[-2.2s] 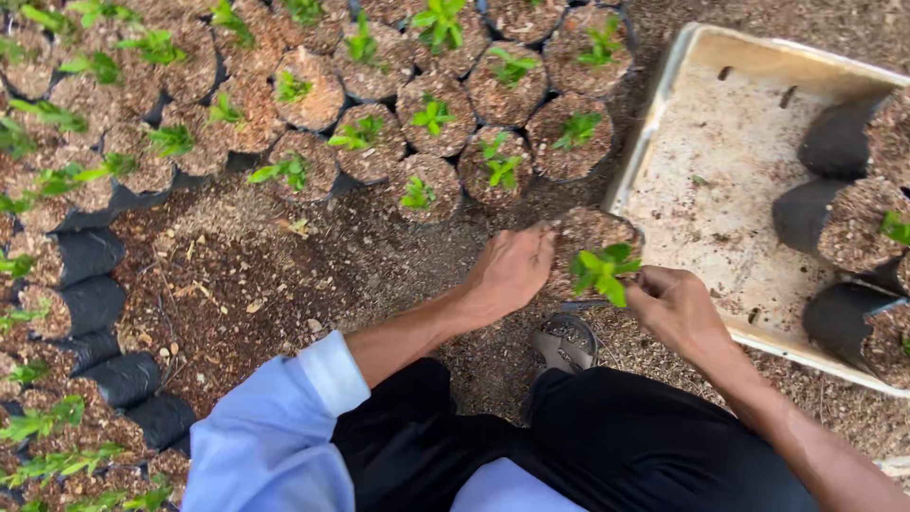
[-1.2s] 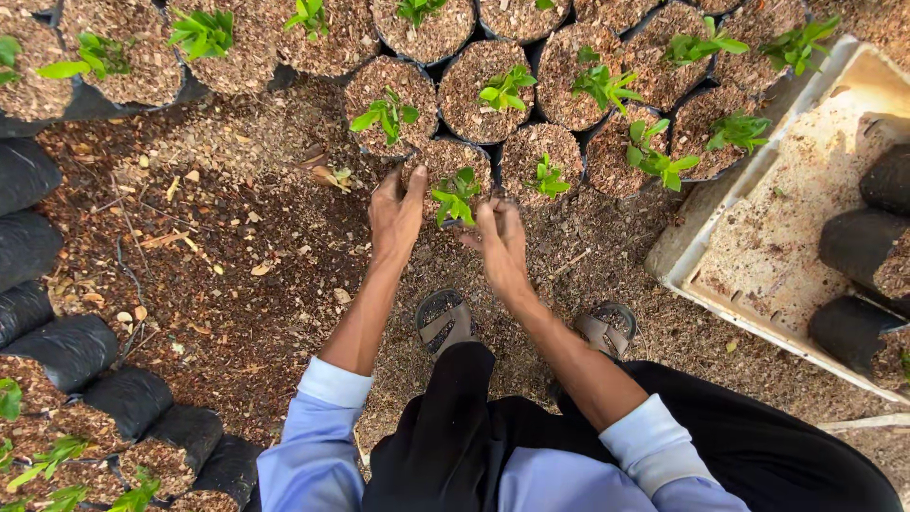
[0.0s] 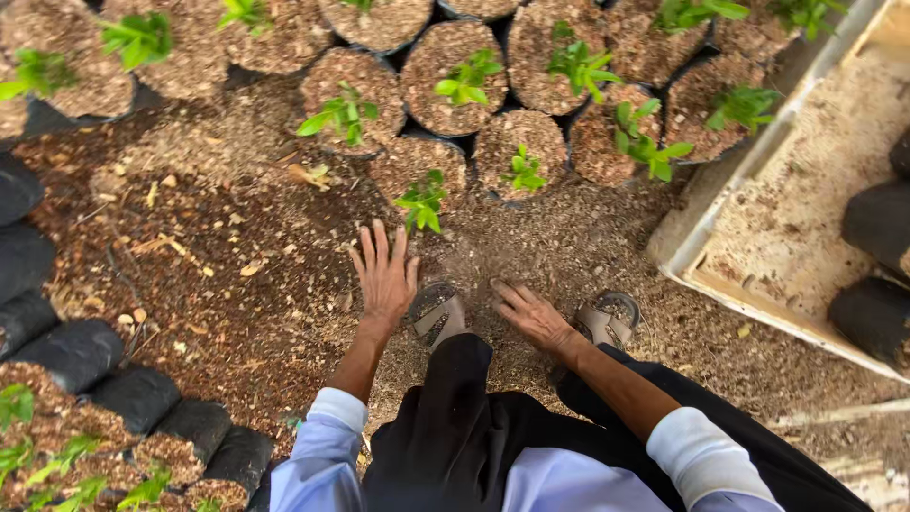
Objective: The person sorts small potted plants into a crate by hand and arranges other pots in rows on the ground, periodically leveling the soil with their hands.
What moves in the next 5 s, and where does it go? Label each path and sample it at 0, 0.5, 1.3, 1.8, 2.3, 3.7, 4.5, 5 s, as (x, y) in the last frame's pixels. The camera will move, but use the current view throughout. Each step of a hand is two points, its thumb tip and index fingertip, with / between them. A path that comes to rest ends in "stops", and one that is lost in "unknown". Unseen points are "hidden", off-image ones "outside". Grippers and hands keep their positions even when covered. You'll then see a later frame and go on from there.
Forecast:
white plastic crate: (818, 199) (818, 199) (818, 199) (818, 199) (818, 199) (818, 199) (818, 199) (899, 266)
left hand: (419, 260)/(402, 227) (329, 168)/(294, 122) (214, 130)/(139, 119) (194, 178)/(131, 160) (272, 151)/(212, 130) (125, 153)/(69, 133) (283, 235)/(236, 221) (497, 303)/(499, 270)
right hand: (523, 317)/(494, 294) (501, 293)/(484, 275) (494, 288)/(489, 274) (496, 288)/(492, 274) (494, 288)/(490, 275) (494, 302)/(491, 287) (578, 314)/(559, 295) (724, 335)/(748, 315)

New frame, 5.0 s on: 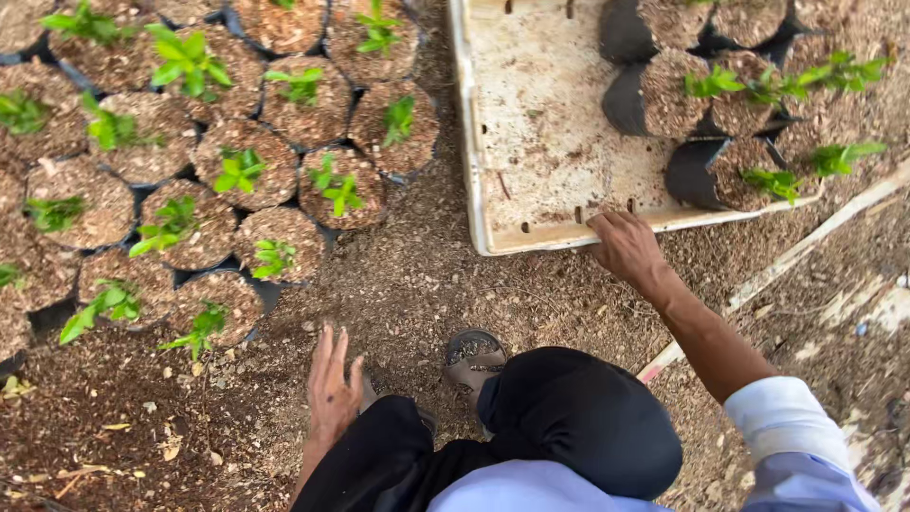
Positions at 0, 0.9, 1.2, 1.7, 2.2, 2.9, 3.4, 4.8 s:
white plastic crate: (640, 114) (616, 187) (638, 190) (631, 175) stops
seedling in black bag: (657, 24) (657, 24) (657, 24) (657, 24) (637, 85) (626, 98) (569, 159) outside
seedling in black bag: (661, 94) (661, 94) (661, 94) (632, 188) (624, 195) (629, 196) (638, 202) outside
left hand: (359, 356)/(342, 330) (436, 247)/(422, 207) (486, 198)/(464, 156) (551, 169)/(523, 144) (579, 126)/(530, 124) (568, 162)/(531, 141) (562, 178)/(527, 148) (0, 431)/(9, 415)
right hand: (576, 249)/(586, 219) (647, 298)/(627, 287) (647, 311)/(625, 294) (663, 205)/(641, 199) (635, 207)/(624, 211) (635, 205)/(624, 214) (660, 191)/(653, 201) (62, 330)/(83, 312)

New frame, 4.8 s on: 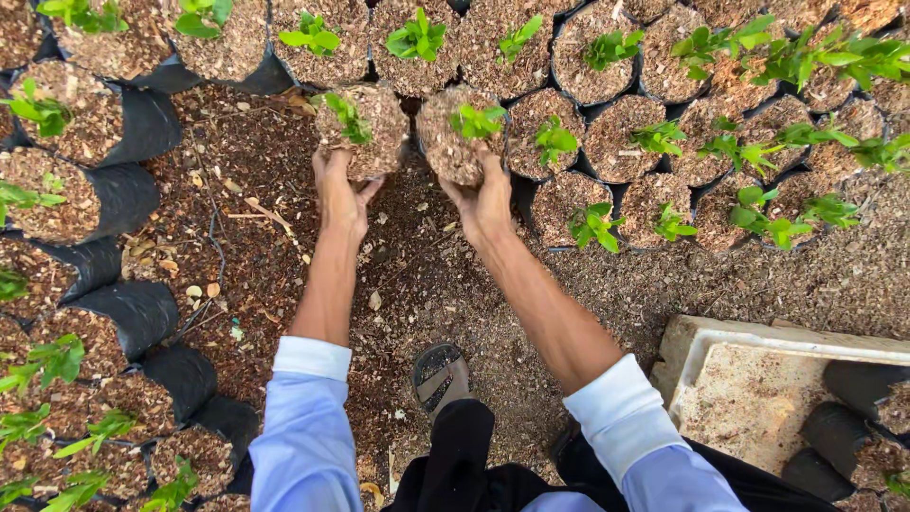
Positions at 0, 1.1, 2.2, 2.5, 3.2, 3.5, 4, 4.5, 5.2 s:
white plastic crate: (789, 412) (789, 412) (858, 441) (852, 450) (860, 467) stops
seedling in black bag: (361, 131) (393, 116) stops
seedling in black bag: (462, 135) (457, 123) (486, 125) stops
seedling in black bag: outside outside outside outside outside (723, 379) (723, 386) (718, 391) (773, 430)
seedling in black bag: outside outside outside outside outside (761, 469) (747, 459) (722, 452) (743, 485)
left hand: (351, 154)/(338, 138) (370, 160)/(338, 152) (475, 345)/(468, 311) (477, 357)/(468, 323) (748, 375)/(748, 341) (770, 391)/(770, 366) (763, 391)/(763, 364) (740, 386)/(742, 362) (809, 419)/(819, 399)
right hand: (485, 153)/(475, 143) (450, 150)/(463, 152) (715, 345)/(747, 341) (675, 429)/(709, 412) (663, 507)/(663, 473) (728, 474)/(701, 456) (696, 450)/(679, 449) (673, 446)/(665, 446) (702, 477)/(700, 467)

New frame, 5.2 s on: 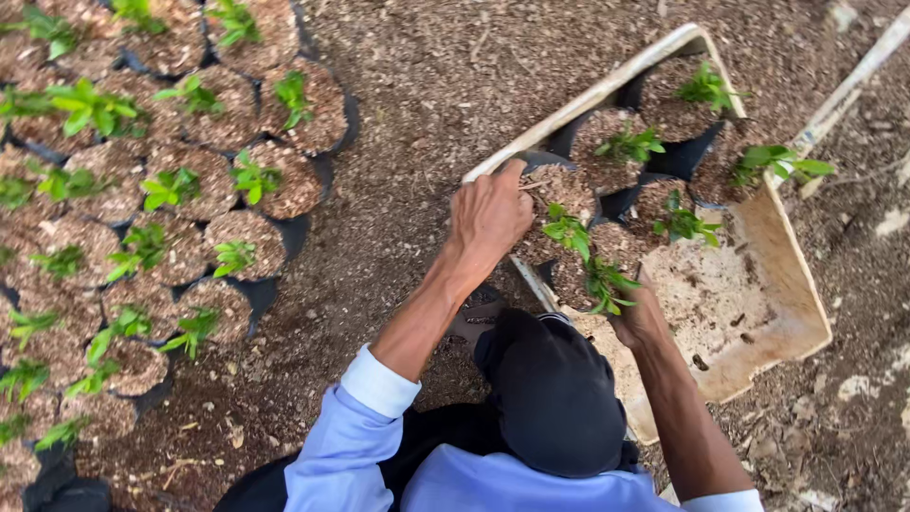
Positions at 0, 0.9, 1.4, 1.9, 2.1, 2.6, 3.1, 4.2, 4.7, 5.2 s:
seedling in black bag: (550, 206) (142, 494) (122, 450) (147, 434) (156, 433) (116, 443) stops
seedling in black bag: (594, 267) (160, 475) (127, 417) (140, 400) (153, 394) (187, 425) stops
seedling in black bag: (607, 149) hidden hidden hidden hidden hidden hidden (640, 180) (621, 191) (413, 181)
seedling in black bag: (661, 216) hidden hidden hidden hidden hidden hidden (711, 250) (696, 259) (606, 184)
left hand: (508, 197)/(509, 163) (245, 425)/(238, 411) (211, 412)/(205, 412) (216, 408)/(225, 408) (218, 404)/(225, 409) (214, 441)/(222, 428) (260, 495)/(271, 454) (617, 162)/(586, 159) (610, 196)/(574, 189) (363, 246)/(329, 163)
right hand: (607, 273)/(608, 262) (301, 369)/(294, 327) (240, 352)/(263, 319) (238, 346)/(250, 333) (237, 348)/(253, 335) (260, 339)/(268, 293) (372, 289)/(374, 257) (728, 250)/(701, 247) (716, 265)/(703, 258) (633, 161)/(623, 156)

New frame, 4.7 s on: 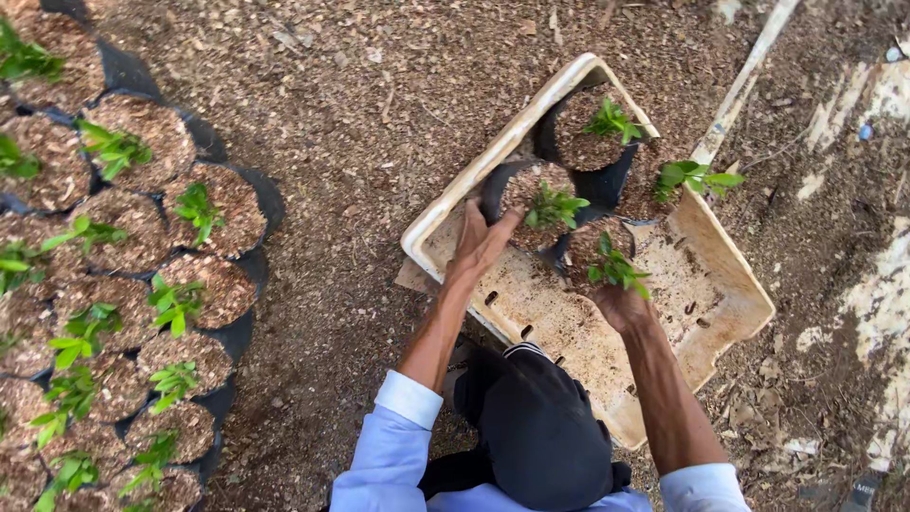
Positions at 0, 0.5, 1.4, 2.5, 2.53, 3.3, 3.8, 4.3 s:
seedling in black bag: (530, 203) (387, 181) (149, 511) (63, 497) stops
seedling in black bag: (599, 255) (539, 178) (126, 483) (47, 474) stops
seedling in black bag: (647, 182) (647, 182) (647, 182) (647, 182) (647, 182) (647, 182) (662, 54) (691, 52)
left hand: (519, 213)/(491, 205) (295, 305)/(250, 224) outside outside outside (172, 511)/(104, 500) (244, 453)/(199, 424) (298, 463)/(262, 440)
right hand: (617, 255)/(607, 250) (533, 184)/(524, 179) outside/(102, 509) outside outside (490, 240)/(495, 215) (654, 82)/(649, 91) (655, 106)/(631, 96)

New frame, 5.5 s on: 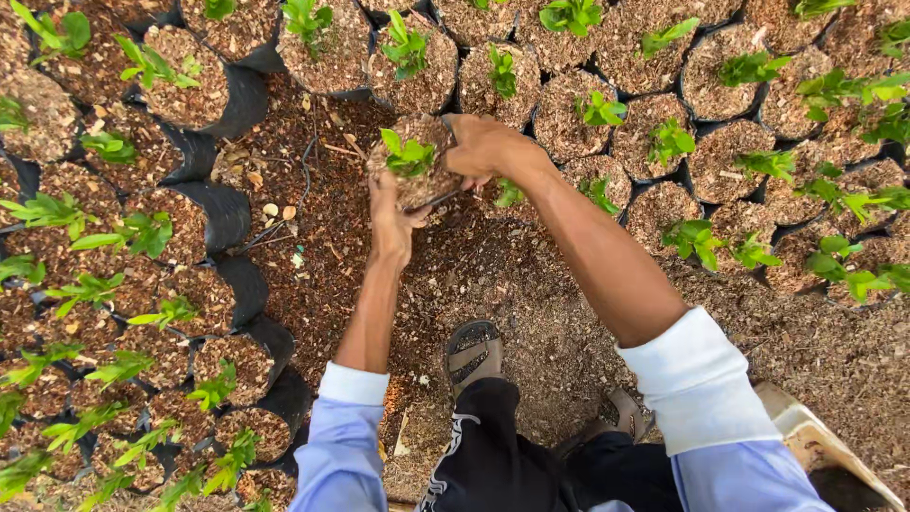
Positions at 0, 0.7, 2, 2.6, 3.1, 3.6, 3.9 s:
seedling in black bag: (415, 161) (429, 143) (428, 202) stops
seedling in black bag: (894, 442) (894, 442) (894, 442) (882, 470) (839, 500) (640, 331) (399, 253)
left hand: (385, 175)/(382, 159) (427, 164)/(393, 127) (392, 275)/(395, 264) (543, 318)/(517, 286) (556, 328)/(538, 301) (583, 350)/(560, 277) (365, 272)/(334, 227)
right hand: (458, 163)/(443, 129) (472, 133)/(467, 108) (831, 420)/(821, 405) outside/(883, 491) outside/(854, 506) (699, 364)/(670, 317) (426, 265)/(403, 215)

